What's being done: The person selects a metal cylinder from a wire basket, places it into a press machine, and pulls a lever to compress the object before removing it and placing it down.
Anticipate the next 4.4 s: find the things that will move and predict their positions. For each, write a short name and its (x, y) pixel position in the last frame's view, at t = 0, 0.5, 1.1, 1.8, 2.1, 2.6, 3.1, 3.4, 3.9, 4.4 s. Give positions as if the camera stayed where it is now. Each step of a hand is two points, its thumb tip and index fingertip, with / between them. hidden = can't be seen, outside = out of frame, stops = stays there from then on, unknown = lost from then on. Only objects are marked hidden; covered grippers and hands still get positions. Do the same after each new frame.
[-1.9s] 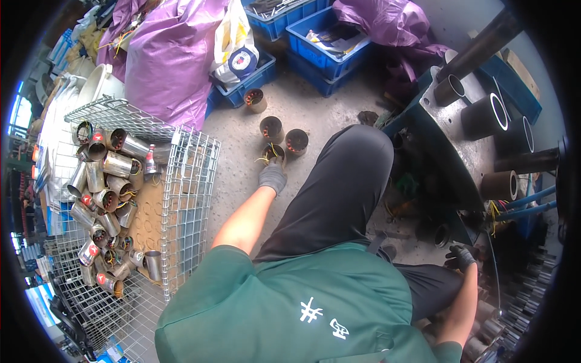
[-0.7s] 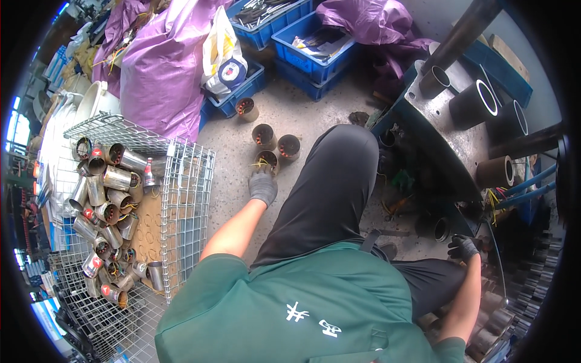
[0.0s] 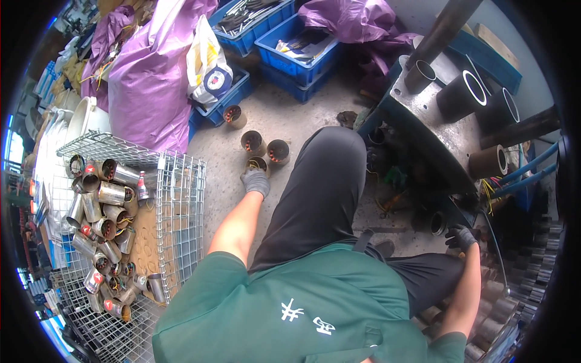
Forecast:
worn metal motor casing with label: (257, 167) (258, 174) (327, 57) (444, 181) (461, 180) (506, 115) (481, 79) (482, 78) stops
left hand: (263, 177)/(260, 172) (259, 177)/(247, 168) (294, 44)/(314, 50) (440, 142)/(442, 167) (452, 140)/(458, 168) (455, 193)/(451, 189) (420, 224)/(422, 213) (418, 225)/(417, 214) (415, 219)/(417, 207) (415, 215)/(418, 204)
right hand: (450, 231)/(448, 227) (449, 220)/(447, 212) (432, 192)/(436, 171) (440, 201)/(483, 178) (462, 197)/(489, 183) (518, 131)/(528, 125) (485, 61)/(489, 57) (483, 60)/(489, 61) (507, 167)/(513, 142) (506, 270)/(510, 266)

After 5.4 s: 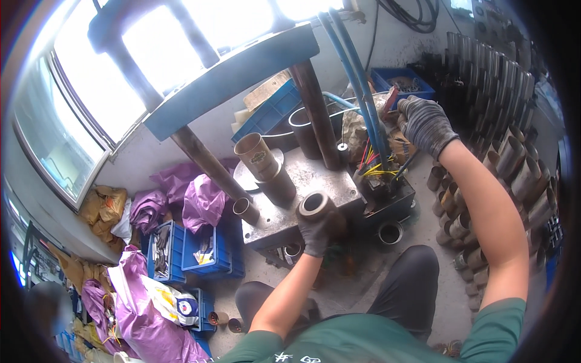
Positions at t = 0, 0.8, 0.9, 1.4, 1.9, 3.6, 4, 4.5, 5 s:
narrow thick-walled steel sleeve: (315, 211) (223, 127) (226, 125) (238, 135) (238, 136) (218, 132) (221, 125) (221, 127) (225, 131)
blue press lever with ball knob: (407, 162) (407, 174) (407, 176) (407, 186) (403, 191) (423, 211) (430, 213) stops
left hand: (329, 212)/(309, 199) (235, 117)/(222, 117) (235, 114)/(218, 114) (248, 145)/(226, 139) (253, 206)/(235, 207) (226, 130)/(214, 124) (231, 124)/(219, 126) (233, 128)/(224, 131) (236, 132)/(225, 133)
right hand: (400, 115)/(401, 112) (415, 177)/(418, 169) (412, 180)/(413, 169) (417, 186)/(414, 170) (411, 198)/(406, 180) (420, 258)/(428, 258) stops

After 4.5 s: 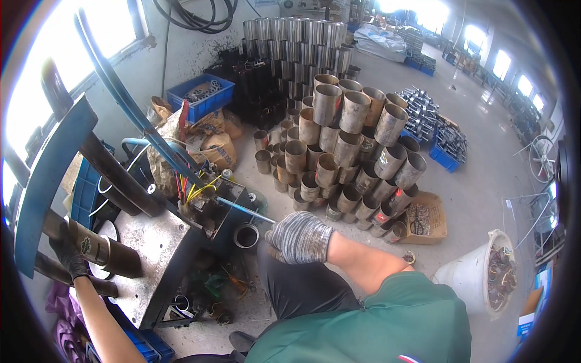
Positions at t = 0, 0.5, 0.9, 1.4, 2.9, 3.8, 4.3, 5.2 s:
worn metal motor casing with label: (89, 245) (89, 245) (89, 245) (89, 245) (89, 245) (90, 245) (87, 244) (98, 293)
narrow thick-walled steel sleeve: (56, 226) (61, 228) (63, 230) (74, 227) (65, 232) hidden hidden (101, 251)
blue press lever with ball knob: (247, 211) (248, 210) (248, 210) (238, 202) (207, 165) (208, 170) (220, 186) (240, 194)
left hand: (63, 223)/(60, 229) (67, 225)/(62, 230) (72, 226)/(66, 232) (82, 220)/(69, 224) (66, 224)/(55, 217) (87, 225)/(81, 226) (88, 226)/(85, 235) (98, 285)/(101, 294)
right hand: (273, 248)/(285, 243) (273, 248)/(285, 243) (274, 249)/(286, 243) (260, 228)/(264, 218) (165, 113)/(167, 105) (175, 119)/(176, 109) (206, 154)/(203, 145) (223, 175)/(214, 166)

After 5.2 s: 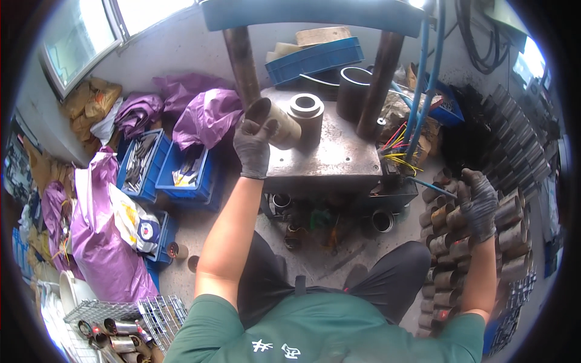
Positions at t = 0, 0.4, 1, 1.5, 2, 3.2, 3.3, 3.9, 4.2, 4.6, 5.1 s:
worn metal motor casing with label: (274, 123) (277, 132) (275, 137) (302, 177) (313, 176) (396, 208) (409, 211) (401, 312) (415, 338) (424, 332) (434, 331)
left hand: (273, 119)/(264, 126) (287, 142)/(276, 141) (249, 139)/(255, 136) (287, 166)/(305, 161) (282, 153)/(303, 155) (327, 221)/(339, 199) (320, 224)/(332, 204) (304, 229)/(310, 215) (298, 231)/(305, 220) (297, 231)/(304, 221) (303, 233)/(309, 222)
right hand: (463, 183)/(463, 172) (347, 222)/(342, 208) (324, 237)/(316, 226) (327, 236)/(317, 228) (343, 202)/(342, 188) (409, 210)/(409, 204) (420, 216)/(422, 213) (411, 309)/(403, 310) (404, 339)/(399, 340) (427, 340)/(420, 343) (440, 337)/(434, 333)

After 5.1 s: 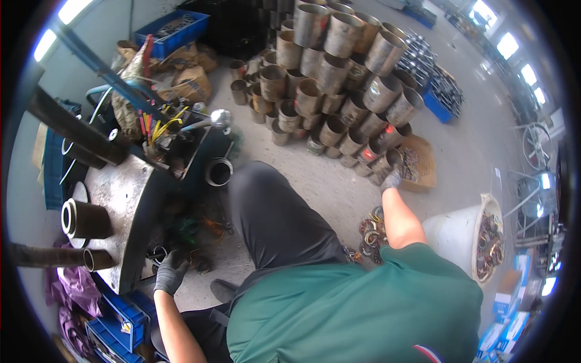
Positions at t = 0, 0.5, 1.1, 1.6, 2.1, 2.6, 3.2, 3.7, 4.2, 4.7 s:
narrow thick-walled steel sleeve: (70, 218) (70, 218) (69, 217) (78, 203) (135, 167) (141, 168) (140, 183) (165, 149) (129, 169) (120, 171)
wide thick-walled steel sleeve: (89, 221) (89, 221) (93, 223) (90, 221) (130, 189) (129, 188) (113, 205) (110, 212) (99, 217) (87, 209)
copper-wound stator with yellow wires: hidden hidden hidden hidden (79, 264) (84, 268) (77, 283) stops
left hand: (189, 262)/(182, 249) (150, 248)/(139, 234) (113, 236)/(105, 235) (104, 234)/(103, 234) (110, 225)/(103, 224) (110, 236)/(106, 235) (118, 221)/(103, 213) (126, 195)/(111, 190) (87, 228)/(79, 230) (99, 238)/(89, 234)
right hand: (400, 163)/(391, 166) (286, 143)/(288, 143) (84, 225)/(69, 220) (88, 228)/(70, 218) (132, 190)/(121, 162) (128, 189)/(126, 157) (119, 176)/(126, 161) (163, 128)/(167, 122) (134, 169)/(110, 155) (126, 165)/(105, 156)

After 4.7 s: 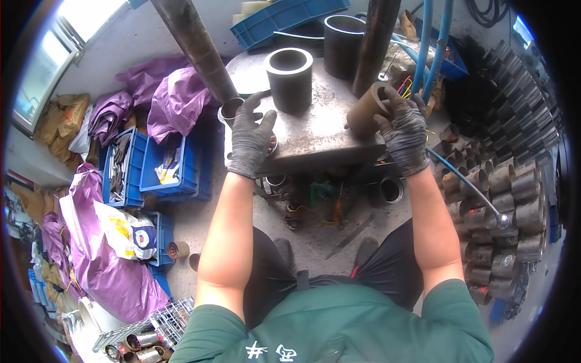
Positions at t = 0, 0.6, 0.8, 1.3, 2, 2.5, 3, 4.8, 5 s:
narrow thick-walled steel sleeve: (370, 110) (357, 104) stops
copper-wound stator with yellow wires: (271, 144) (255, 148) (256, 148) (304, 166) (329, 176) (409, 198) (411, 310) hidden hidden
left hand: (272, 114)/(263, 99) (267, 159)/(261, 140) (267, 160)/(263, 144) (276, 141)/(295, 136) (267, 143)/(269, 121) (269, 122)/(263, 122) (266, 142)/(272, 133) (186, 189)/(185, 184) (200, 247)/(197, 244)
right hand: (382, 115)/(385, 89) (375, 124)/(376, 114) (368, 138)/(366, 132) (338, 166)/(331, 144) (335, 170)/(338, 162) (405, 199)/(413, 198) (413, 311)/(415, 313) (424, 297)/(426, 293) (431, 252)/(433, 245)

